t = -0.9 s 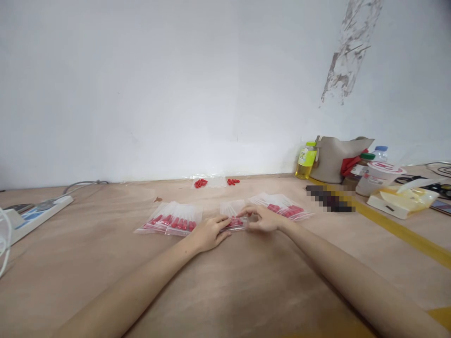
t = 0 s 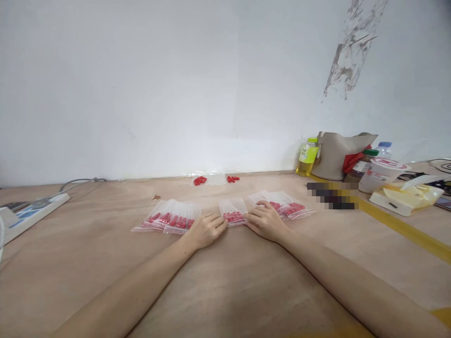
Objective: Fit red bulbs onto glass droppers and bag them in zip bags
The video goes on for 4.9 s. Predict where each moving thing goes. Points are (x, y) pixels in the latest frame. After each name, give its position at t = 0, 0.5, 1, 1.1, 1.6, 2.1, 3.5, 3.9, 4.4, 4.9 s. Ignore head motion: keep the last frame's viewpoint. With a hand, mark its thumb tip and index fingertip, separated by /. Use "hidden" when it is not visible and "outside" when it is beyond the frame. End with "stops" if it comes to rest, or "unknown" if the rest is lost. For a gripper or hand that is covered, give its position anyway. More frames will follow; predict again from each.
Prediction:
zip bag of red-bulb droppers: (233, 212) (232, 212) (231, 211) (232, 211) (226, 216) hidden (190, 219) stops
zip bag of red-bulb droppers: (264, 200) (264, 200) (264, 200) (264, 200) (264, 200) (262, 205) (241, 211) stops
left hand: (225, 225)/(228, 224) (228, 225)/(228, 227) (222, 221)/(223, 223) (220, 220)/(222, 223) (215, 219)/(227, 213) unknown
right hand: (247, 220)/(244, 220) (235, 222)/(235, 227) (251, 214)/(249, 219) (252, 214)/(253, 220) (250, 221)/(251, 216) (258, 217)/(261, 212) (253, 218)/(250, 218) (256, 217)/(259, 222) (244, 220)/(244, 220) (237, 223)/(240, 227)

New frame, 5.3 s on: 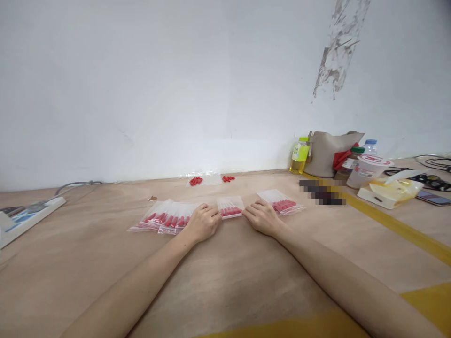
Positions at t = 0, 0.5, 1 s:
zip bag of red-bulb droppers: (230, 208) (224, 215) (209, 219)
left hand: (220, 217)/(218, 223) (212, 221)/(228, 211) (205, 236)/(214, 218)
right hand: (245, 213)/(246, 216) (241, 225)/(242, 220) (274, 199)/(286, 195)

